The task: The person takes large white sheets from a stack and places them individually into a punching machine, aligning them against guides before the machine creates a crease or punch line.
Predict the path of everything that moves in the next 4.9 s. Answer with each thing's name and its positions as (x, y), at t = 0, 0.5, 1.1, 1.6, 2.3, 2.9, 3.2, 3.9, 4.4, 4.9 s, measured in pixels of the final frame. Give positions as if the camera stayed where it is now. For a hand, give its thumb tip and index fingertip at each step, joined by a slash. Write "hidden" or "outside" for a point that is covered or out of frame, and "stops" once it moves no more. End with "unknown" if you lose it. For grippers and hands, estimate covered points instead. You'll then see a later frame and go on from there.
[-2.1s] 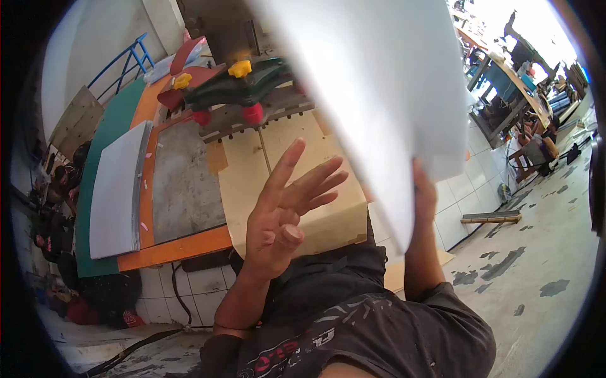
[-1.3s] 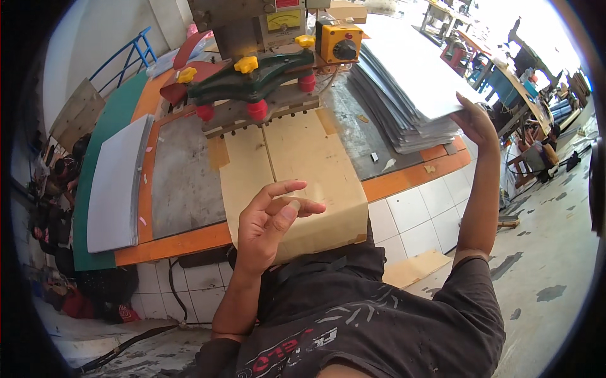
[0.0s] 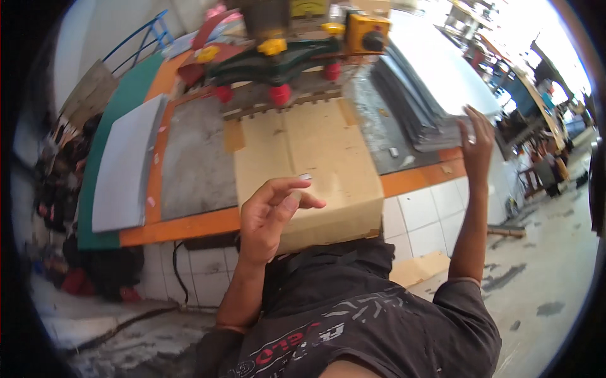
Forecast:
large white plastic sheet: (123, 163) (123, 163) (123, 163) (123, 163) (124, 166) (125, 163) (125, 159) (120, 162) (136, 196) (146, 207)
left hand: (294, 196)/(306, 182) (136, 200)/(141, 192) (129, 230)/(134, 225) (126, 225)/(130, 222) (124, 218)/(123, 218) (102, 214)/(113, 210) (98, 212)/(112, 203) (111, 208)/(106, 193) (102, 272)/(100, 252) (107, 280)/(107, 263)
right hand: (463, 119)/(467, 106) (424, 157)/(423, 148) (427, 155)/(427, 147) (427, 155)/(427, 148) (427, 155)/(428, 149) (428, 155)/(427, 148) (428, 155)/(426, 148) (425, 155)/(425, 145) (314, 220)/(303, 206) (230, 233)/(223, 238)

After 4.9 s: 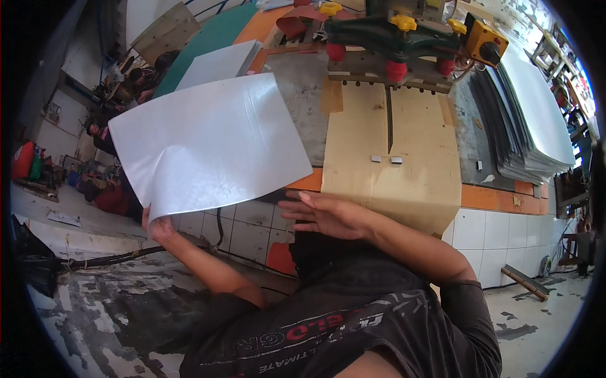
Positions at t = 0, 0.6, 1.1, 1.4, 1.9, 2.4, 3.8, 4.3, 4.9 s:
large white plastic sheet: (208, 146) (221, 146) (232, 159) (250, 155) (248, 164) (249, 170) (262, 67) (260, 65) (246, 170)
left hand: (146, 208)/(151, 192) (169, 203)/(174, 191) (175, 191)/(174, 177) (175, 189)/(174, 174) (178, 186)/(173, 168) (173, 182)/(162, 157) (177, 134)/(178, 126) (177, 141)/(179, 133) (161, 168)/(162, 166)
right hand: (305, 193)/(288, 197) (302, 129)/(286, 135) (300, 165)/(298, 135) (315, 142)/(303, 144) (314, 175)/(304, 145) (315, 167)/(315, 161) (340, 89)/(337, 72) (344, 107)/(340, 98) (308, 186)/(299, 177)

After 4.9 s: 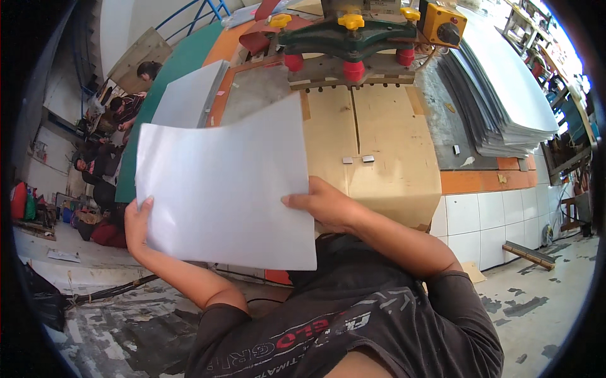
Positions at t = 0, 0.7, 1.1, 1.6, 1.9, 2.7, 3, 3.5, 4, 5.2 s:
large white plastic sheet: (225, 189) (290, 180) (350, 147) (353, 109) (352, 113) stops
left hand: (148, 196)/(148, 194) (189, 167)/(191, 166) (253, 136)/(254, 136) (274, 98)/(275, 101) (275, 102)/(276, 103) (261, 108)/(256, 100) stops
right hand: (284, 196)/(276, 189) (369, 191)/(362, 180) (429, 140)/(423, 129) (430, 93)/(434, 81) (431, 100)/(434, 92) (441, 105)/(443, 99) (441, 106)/(443, 100) (439, 104)/(439, 97) stops

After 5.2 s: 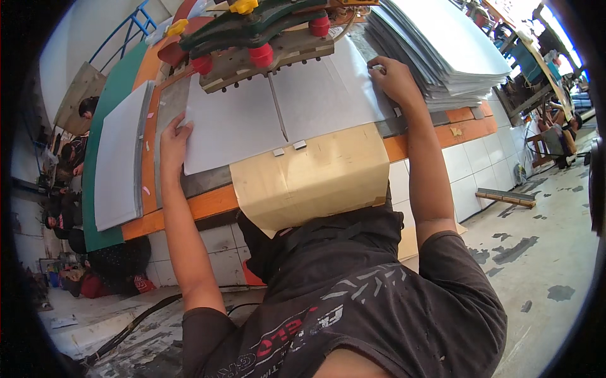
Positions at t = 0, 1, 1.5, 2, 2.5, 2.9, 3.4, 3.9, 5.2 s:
left hand: (191, 121)/(186, 111) (191, 121)/(185, 112) (192, 121)/(186, 112) (192, 122)/(186, 113) (191, 123)/(186, 112) (193, 122)/(188, 111) (194, 121)/(189, 110) (186, 116)/(183, 108) (182, 118)/(172, 120)
right hand: (372, 69)/(371, 63) (361, 43)/(346, 33) (359, 44)/(344, 32) (360, 44)/(343, 33) (359, 45)/(346, 31) (361, 65)/(358, 55) (355, 134)/(344, 120) (258, 329)/(263, 346) (359, 198)/(370, 206)

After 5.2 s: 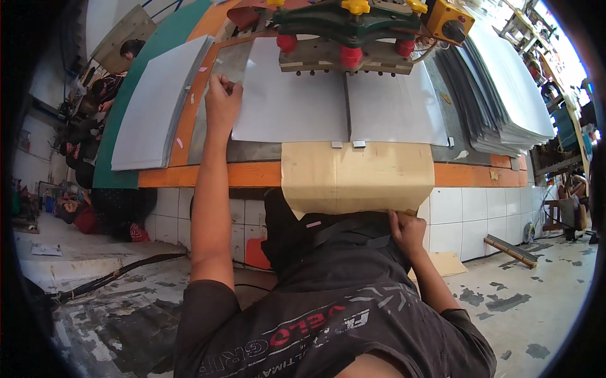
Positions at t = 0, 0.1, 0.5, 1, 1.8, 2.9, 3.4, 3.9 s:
right hand: (388, 211)/(396, 222) (392, 210)/(398, 223) (399, 207)/(402, 223) (399, 207)/(402, 223) (402, 207)/(404, 223) stops

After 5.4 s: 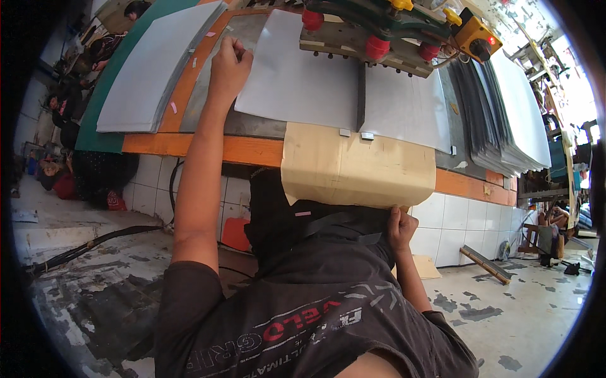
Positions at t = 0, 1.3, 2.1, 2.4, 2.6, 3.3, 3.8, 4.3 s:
left hand: (249, 49)/(240, 48) (249, 50)/(240, 47) (262, 56)/(261, 48) (264, 58)/(265, 49) (265, 58)/(264, 49) (265, 59)/(263, 49) (262, 54)/(256, 42) (259, 47)/(251, 35)
right hand: (396, 204)/(395, 221) (396, 204)/(395, 221) (395, 204)/(395, 221) (396, 204)/(395, 221) (395, 203)/(394, 220) (393, 201)/(394, 217) (387, 203)/(391, 217) (401, 223)/(398, 218)

